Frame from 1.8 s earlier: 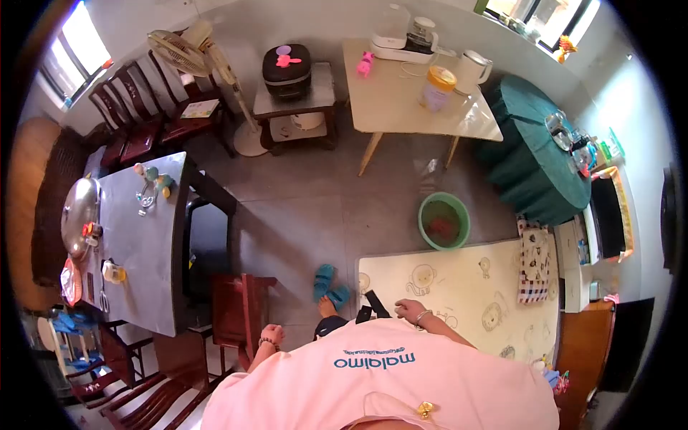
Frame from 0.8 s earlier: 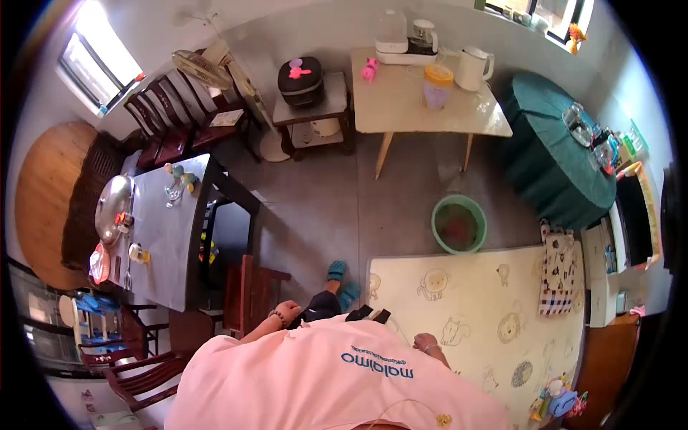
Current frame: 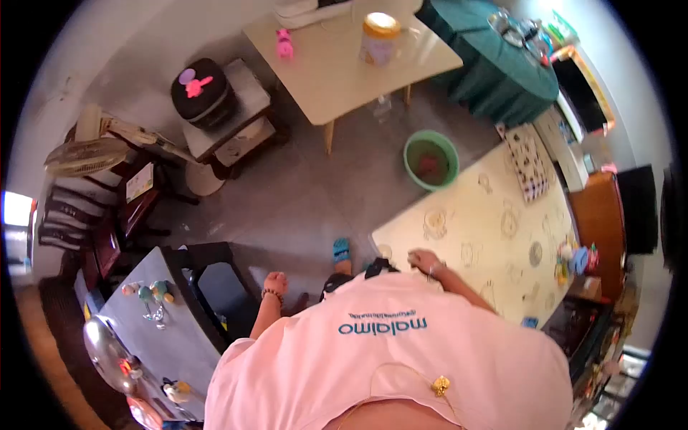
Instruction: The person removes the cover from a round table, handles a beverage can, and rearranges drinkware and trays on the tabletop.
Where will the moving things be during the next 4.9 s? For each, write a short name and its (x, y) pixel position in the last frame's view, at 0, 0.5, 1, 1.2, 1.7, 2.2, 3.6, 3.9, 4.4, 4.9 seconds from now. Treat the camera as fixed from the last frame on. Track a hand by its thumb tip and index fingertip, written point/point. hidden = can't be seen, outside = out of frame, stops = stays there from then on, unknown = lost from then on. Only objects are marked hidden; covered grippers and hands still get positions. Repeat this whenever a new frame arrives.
left hand: (285, 273)/(286, 276) (293, 280)/(294, 283) (303, 254)/(306, 258) (309, 238)/(308, 240) (398, 128)/(396, 131) (398, 30)/(390, 10) (383, 28)/(384, 14) stops
right hand: (408, 257)/(409, 256) (421, 268)/(424, 269) (422, 253)/(424, 253) (433, 229)/(433, 230) (470, 189)/(468, 191) (451, 223)/(451, 222) (455, 132)/(455, 137) (462, 143)/(462, 148) (472, 171)/(472, 176) (473, 120)/(472, 126)

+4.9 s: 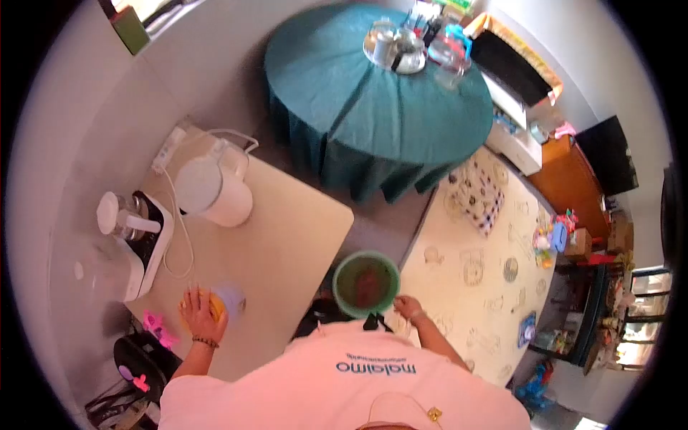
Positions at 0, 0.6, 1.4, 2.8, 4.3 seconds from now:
teal tablecloth: (376, 95) (376, 95) (376, 95) (386, 111) (377, 94)
left hand: (222, 310)/(208, 288) (220, 309)/(208, 286) (220, 309)/(207, 287) (384, 332)/(361, 324) (364, 337)/(351, 338)
right hand: (395, 301)/(396, 299) (399, 308)/(401, 306) (397, 300)/(399, 298) (393, 126)/(392, 115) (394, 158)/(394, 162)

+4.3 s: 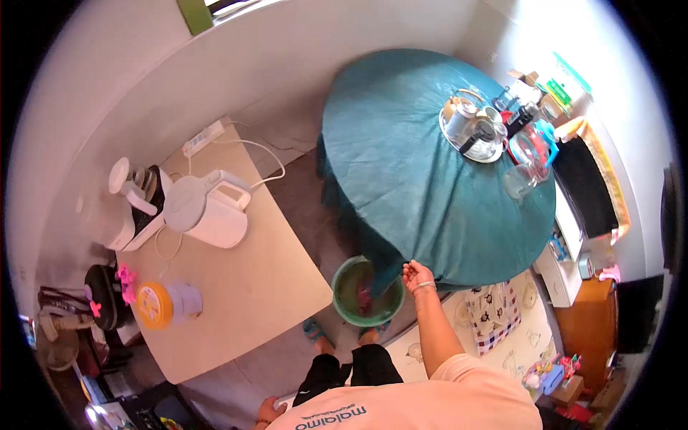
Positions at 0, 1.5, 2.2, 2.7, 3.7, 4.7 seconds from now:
left hand: (285, 403)/(276, 395) (306, 373)/(294, 362) (314, 380)/(302, 370) (332, 347)/(323, 337) (503, 198)/(497, 198) (515, 144)/(504, 148)
right hand: (412, 257)/(409, 261) (464, 277)/(459, 282) (452, 295)/(447, 303) (457, 332)/(454, 337) (554, 177)/(551, 180) (538, 152)/(538, 157)

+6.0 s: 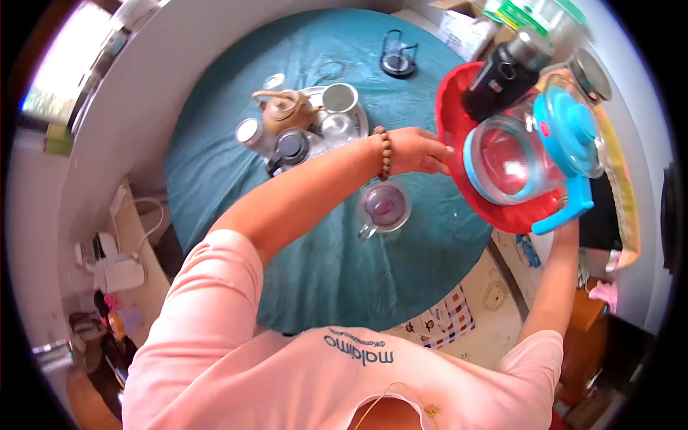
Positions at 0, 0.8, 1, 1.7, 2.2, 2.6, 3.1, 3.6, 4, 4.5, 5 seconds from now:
red round tray: (505, 150) (270, 172) (239, 197) (235, 211) stops
glass pitcher with blue lid: (532, 148) (222, 184) (189, 221) (193, 230) stops
glass jug with purple lid: (383, 207) (383, 207) (383, 207) (383, 207) (383, 207) (383, 207) (377, 209) (242, 212) (227, 209) (217, 192) (223, 191)
black thermos bottle: (505, 75) (157, 138) (141, 183) (162, 206) stops
glass carafe with silver lid: (570, 84) (158, 49) (121, 128) (171, 183) (174, 186) (168, 186) stops
left hand: (447, 146)/(449, 153) (169, 302)/(186, 292) (163, 307)/(176, 298) (193, 266)/(193, 263) (208, 274)/(209, 266) (252, 332)/(257, 329) (234, 325)/(240, 321) (234, 332)/(240, 328) (238, 343)/(242, 340) (233, 336)/(239, 331) (207, 259)/(216, 253)
right hand: (557, 177)/(560, 187) (348, 96)/(371, 93) (279, 128)/(302, 124) (247, 176)/(258, 176) (258, 218)/(265, 205) (362, 261)/(371, 254) (358, 223)/(355, 233) (239, 241)/(243, 250) (218, 231)/(224, 240) (211, 217)/(216, 223) (213, 216)/(222, 226)

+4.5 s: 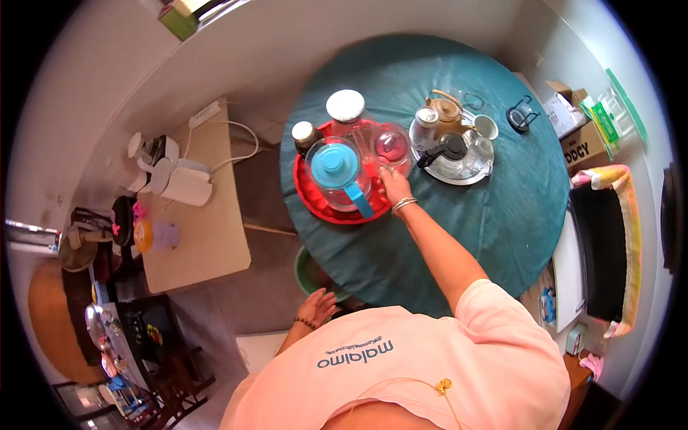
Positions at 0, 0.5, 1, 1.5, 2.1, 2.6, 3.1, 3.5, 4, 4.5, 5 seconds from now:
glass jug with purple lid: (386, 148) (385, 151) (376, 153) (371, 154) (365, 161) (367, 161) (363, 156) stops
silver beverage can: (425, 129) (425, 129) (425, 129) (425, 129) (425, 129) (425, 129) (423, 123) (424, 128) (482, 165) (464, 312) (455, 297)
left hand: (320, 289)/(323, 286) (362, 200)/(362, 199) (360, 201)/(356, 204) (344, 204)/(341, 204) (344, 203)/(341, 204) (344, 204)/(339, 204) (344, 205)/(341, 206) (345, 205)/(342, 207) (344, 204)/(342, 206) (370, 247)/(367, 245) (446, 283)/(448, 285)
right hand: (382, 165)/(380, 173) (378, 166)/(375, 178) (369, 165)/(368, 177) (366, 168)/(367, 178) (370, 180)/(370, 184) (370, 180)/(374, 187) (425, 124)/(433, 102) (431, 131)/(434, 107) (525, 180)/(519, 172) (500, 325)/(494, 320) (487, 305)/(492, 294)

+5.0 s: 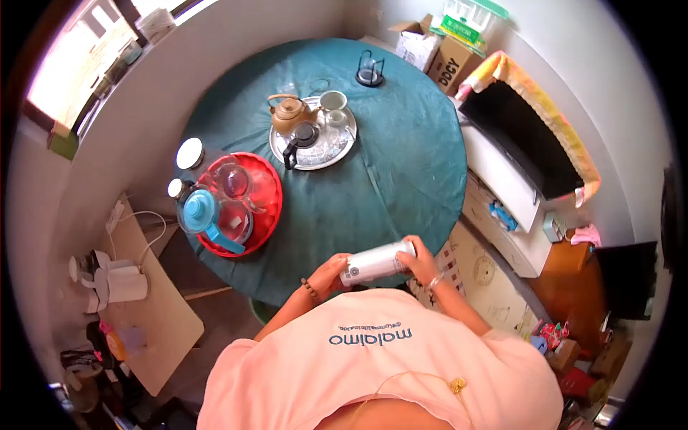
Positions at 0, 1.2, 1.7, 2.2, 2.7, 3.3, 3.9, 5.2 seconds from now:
silver beverage can: (377, 262) (415, 270) (400, 276) (398, 268) (386, 265) (388, 263) (372, 257) (381, 254)
left hand: (344, 255)/(353, 256) (397, 252)/(397, 260) (381, 258)/(383, 264) (377, 249)/(378, 256) (361, 248)/(365, 254) (363, 247)/(368, 253) (346, 245)/(352, 250) (353, 247)/(359, 250)
right hand: (398, 253)/(403, 240) (443, 267)/(448, 260) (426, 272)/(433, 264) (420, 262)/(428, 252) (405, 257)/(416, 245) (406, 256)/(417, 243) (390, 248)/(402, 233) (397, 244)/(406, 226)

